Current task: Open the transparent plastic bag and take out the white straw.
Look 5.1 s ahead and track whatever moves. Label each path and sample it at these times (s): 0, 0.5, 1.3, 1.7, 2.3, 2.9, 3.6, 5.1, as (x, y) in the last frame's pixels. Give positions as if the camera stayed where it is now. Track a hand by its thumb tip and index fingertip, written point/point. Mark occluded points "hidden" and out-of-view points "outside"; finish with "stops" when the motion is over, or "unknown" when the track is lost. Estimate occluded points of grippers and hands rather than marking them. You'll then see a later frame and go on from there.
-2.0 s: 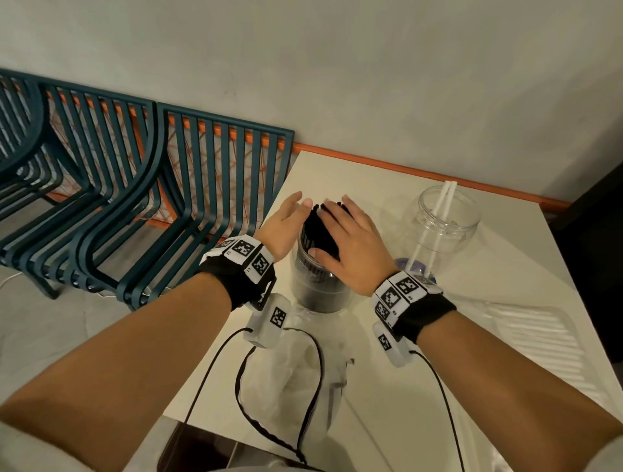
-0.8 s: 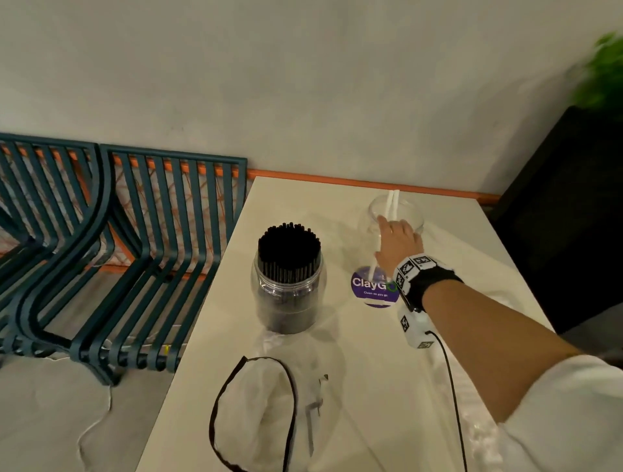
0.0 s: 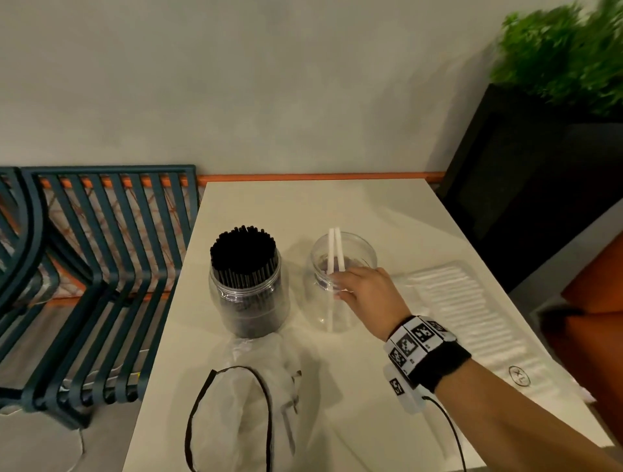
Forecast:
transparent plastic zip bag: (477, 336) (477, 336) hidden hidden hidden (511, 316) (530, 312) (473, 247)
large bundle of white straws: (472, 326) (472, 326) hidden hidden hidden (499, 333) (511, 337) (471, 260)

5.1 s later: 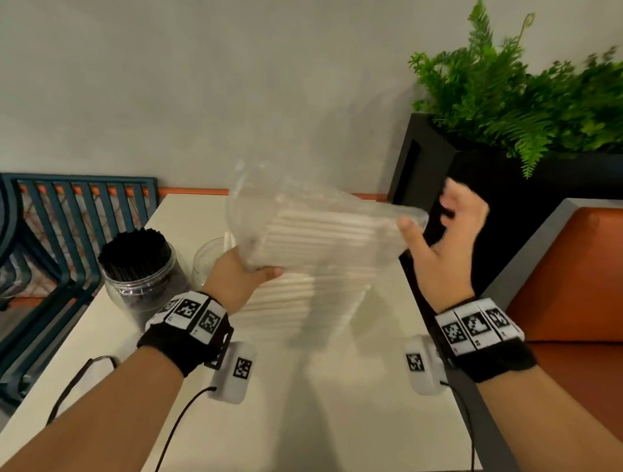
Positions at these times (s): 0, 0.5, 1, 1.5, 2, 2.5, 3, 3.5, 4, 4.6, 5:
transparent plastic zip bag: (311, 253) (307, 245) (306, 270) (310, 290) (310, 290) (312, 294) (321, 287) (307, 303) (322, 299) (218, 257) (100, 289)
large bundle of white straws: (310, 265) (320, 254) (316, 274) (317, 291) (317, 297) (317, 322) (324, 326) (313, 332) (330, 328) (186, 288) (60, 319)
left hand: (285, 267)/(274, 251) (281, 267)/(277, 248) (277, 293)/(276, 270) (276, 304)/(273, 286) (266, 301)/(260, 295) (269, 293)/(258, 277) (268, 272)/(278, 272) (284, 278)/(291, 290) (269, 278)/(262, 262) (192, 319)/(179, 290) (55, 350)/(49, 320)
right hand: (399, 218)/(443, 181) (364, 290)/(366, 266) (363, 289)/(368, 260) (357, 304)/(364, 265) (365, 299)/(373, 280) (358, 292)/(377, 262) (377, 264)/(423, 234) (326, 342)/(333, 284) (342, 305)/(355, 298) (252, 274)/(248, 274) (133, 345)/(146, 316)

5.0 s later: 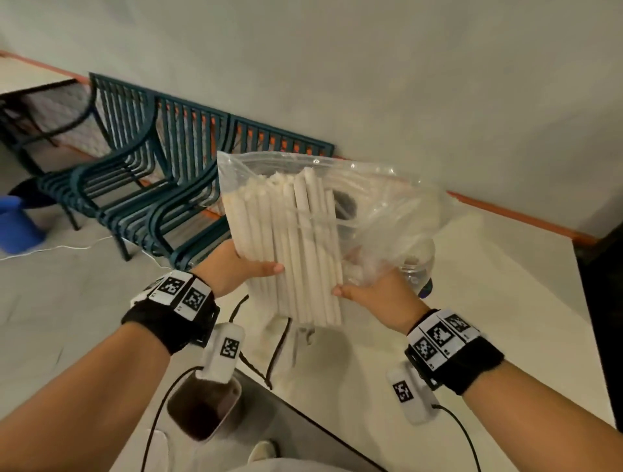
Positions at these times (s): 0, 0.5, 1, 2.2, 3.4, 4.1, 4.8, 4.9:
transparent plastic zip bag: (321, 234) (322, 254) (323, 261) (326, 276) (295, 288) (289, 286) stops
large bundle of white straws: (289, 245) (296, 258) (296, 263) (306, 285) (302, 269) stops
left hand: (285, 269)/(280, 243) (283, 279)/(273, 253) (279, 243)/(272, 215) (325, 258)/(339, 227) (306, 277)/(316, 230) (272, 218)/(277, 228) (264, 240)/(272, 220) (266, 242)/(272, 217)
right hand: (331, 291)/(341, 270) (328, 295)/(330, 304) (328, 294)/(340, 310) (340, 265)/(356, 265) (297, 277)/(323, 233) (303, 279)/(339, 236) stops

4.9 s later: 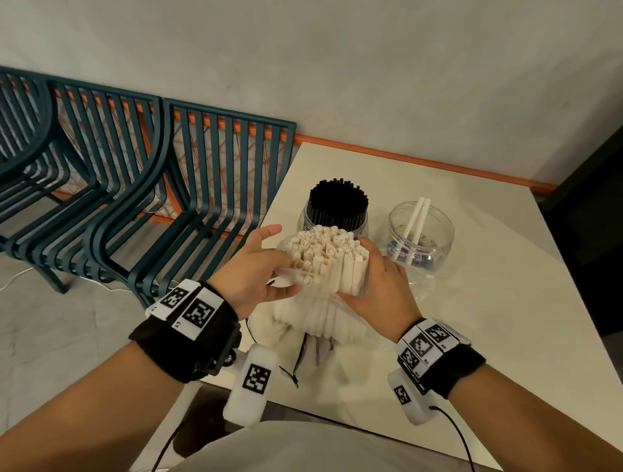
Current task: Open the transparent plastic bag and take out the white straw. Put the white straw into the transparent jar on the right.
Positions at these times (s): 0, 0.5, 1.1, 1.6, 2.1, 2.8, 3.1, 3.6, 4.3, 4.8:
transparent plastic zip bag: (319, 308) (319, 308) (312, 310) (319, 317) (332, 328) (343, 334) (341, 333) (335, 334) (367, 320) (367, 320)
large bundle of white straws: (324, 278) (325, 274) (331, 271) (331, 268) (335, 285) (341, 289) (339, 288) (341, 290) (333, 289) (330, 286)
left hand: (289, 261)/(286, 228) (282, 266)/(290, 251) (277, 277)/(282, 275) (327, 259)/(318, 210) (349, 278)/(353, 244) (349, 280)/(351, 249) (349, 280)/(350, 250) (350, 282)/(353, 252) (350, 278)/(343, 246) (356, 275)/(346, 258)
right hand: (332, 292)/(358, 237) (333, 291)/(359, 234) (335, 307)/(358, 263) (334, 307)/(355, 275) (340, 326)/(356, 280) (367, 323)/(366, 310) (367, 328)/(366, 309) (355, 330)/(354, 306) (335, 288)/(349, 259) (354, 277)/(364, 267)

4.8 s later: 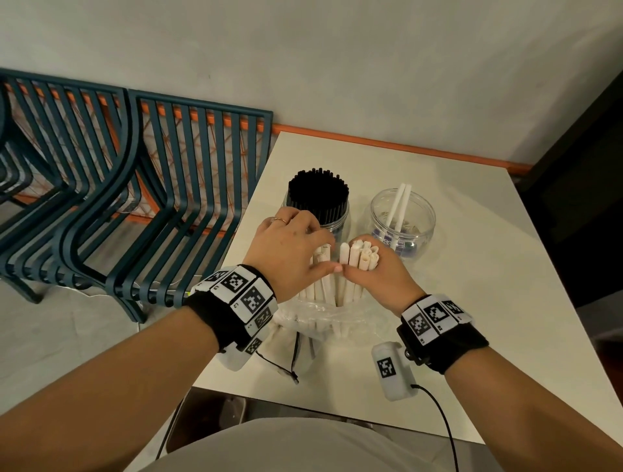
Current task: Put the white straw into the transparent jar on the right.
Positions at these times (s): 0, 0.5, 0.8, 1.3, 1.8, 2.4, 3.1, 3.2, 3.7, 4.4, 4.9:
transparent plastic zip bag: (331, 319) (331, 319) (331, 319) (331, 319) (331, 319) (331, 319) (373, 306) (368, 306) (366, 313) (357, 322) (359, 333)
large bundle of white straws: (313, 280) (321, 276) (319, 283) (328, 282) (330, 281) (331, 282) (327, 290) stops
handful of white straws: (356, 272) (394, 264) (383, 278) (536, 181) (505, 151) (466, 225) stops
left hand: (339, 267)/(329, 250) (336, 264)/(330, 242) (339, 263)/(333, 244) (339, 261)/(336, 244) (339, 259)/(336, 242) (340, 255)/(337, 238) (339, 260)/(335, 242) (340, 259)/(336, 242) (338, 262)/(334, 244) (340, 256)/(333, 241) (330, 252)/(323, 239)
right hand: (338, 269)/(347, 258) (363, 250)/(369, 242) (348, 273)/(353, 263) (456, 144)/(463, 133) (465, 109)/(479, 99) (420, 202)/(422, 179) (381, 290)/(376, 301) (385, 307)/(365, 301) (394, 346)/(376, 301) (385, 364)/(356, 321) (356, 336)/(340, 301)

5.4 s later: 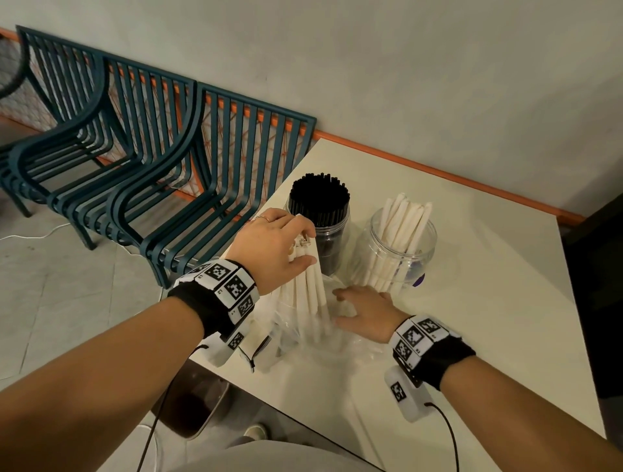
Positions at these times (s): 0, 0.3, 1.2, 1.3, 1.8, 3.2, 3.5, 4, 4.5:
transparent plastic zip bag: (316, 326) (335, 333) stops
handful of white straws: (397, 241) (397, 241) (397, 241) (397, 241) (397, 241) (397, 241) (397, 241) (411, 233) (405, 238)
handful of white straws: hidden hidden (323, 270) (326, 270) (345, 267) (386, 240) (384, 239) (395, 233) (391, 235)
right hand: (331, 320)/(331, 289) (290, 290)/(303, 254) (299, 282)/(301, 256) (302, 278)/(305, 255) (327, 257)/(326, 247) (378, 216)/(382, 195) (371, 210)/(382, 183) (397, 195)/(402, 183) (394, 212)/(400, 186)

